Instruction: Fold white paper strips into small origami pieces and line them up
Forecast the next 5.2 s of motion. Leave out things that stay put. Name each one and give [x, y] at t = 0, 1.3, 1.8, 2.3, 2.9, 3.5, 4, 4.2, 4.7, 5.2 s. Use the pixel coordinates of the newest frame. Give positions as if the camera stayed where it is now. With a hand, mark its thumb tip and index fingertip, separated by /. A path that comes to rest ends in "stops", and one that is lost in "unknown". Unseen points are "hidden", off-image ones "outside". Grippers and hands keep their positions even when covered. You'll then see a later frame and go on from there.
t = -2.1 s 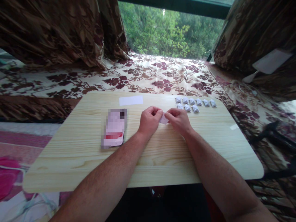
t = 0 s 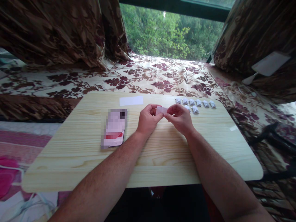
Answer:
right hand: [164, 114]/[168, 113] [165, 115]/[167, 114] [166, 116]/[166, 115] [164, 119]/[165, 118] [166, 118]/[164, 116] [166, 114]/[169, 112] [165, 114]/[168, 118] stops

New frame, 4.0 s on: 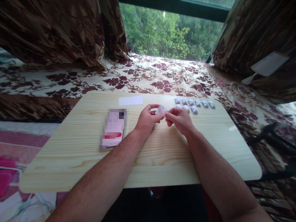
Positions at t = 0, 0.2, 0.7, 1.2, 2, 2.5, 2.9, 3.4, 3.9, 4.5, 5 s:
left hand: [165, 116]/[160, 107] [166, 116]/[160, 107] [166, 115]/[159, 107] [167, 116]/[159, 107] [166, 117]/[161, 108] [165, 117]/[160, 108] [166, 118]/[161, 109] [167, 118]/[162, 110] [168, 119]/[163, 110] stops

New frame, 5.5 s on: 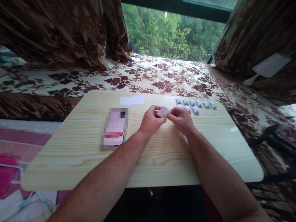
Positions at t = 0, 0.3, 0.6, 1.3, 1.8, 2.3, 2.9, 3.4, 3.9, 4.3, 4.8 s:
left hand: [167, 118]/[164, 111] [167, 117]/[164, 112] [167, 117]/[164, 113] [167, 115]/[164, 116] [166, 113]/[163, 117] [166, 113]/[164, 117] [166, 112]/[163, 116] [165, 115]/[164, 112] [163, 112]/[163, 111] [161, 109]/[158, 108] [163, 111]/[161, 110]
right hand: [168, 116]/[170, 118] [168, 116]/[169, 117] [168, 116]/[170, 117] [168, 116]/[170, 118] [168, 116]/[168, 118] [168, 116]/[169, 118] [166, 116]/[169, 117] [166, 115]/[167, 116] [167, 113]/[167, 111] stops

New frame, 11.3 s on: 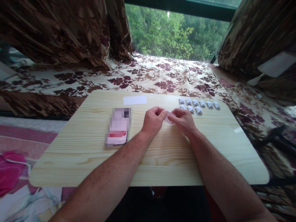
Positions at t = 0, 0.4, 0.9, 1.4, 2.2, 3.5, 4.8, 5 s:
small folded white paper: [168, 118] [169, 119] [169, 120] [168, 120] [167, 118] [164, 113] [165, 111] [163, 109]
left hand: [168, 111]/[166, 115] [168, 111]/[166, 115] [169, 112]/[167, 116] [168, 112]/[166, 116] [166, 111]/[165, 116] [162, 107]/[160, 108] [167, 112]/[166, 111] [165, 110]/[164, 109]
right hand: [168, 116]/[172, 120] [170, 113]/[171, 118] [170, 114]/[172, 120] [168, 115]/[171, 120] [166, 116]/[169, 121] [169, 112]/[169, 118] [171, 111]/[172, 108] [171, 113]/[172, 107]

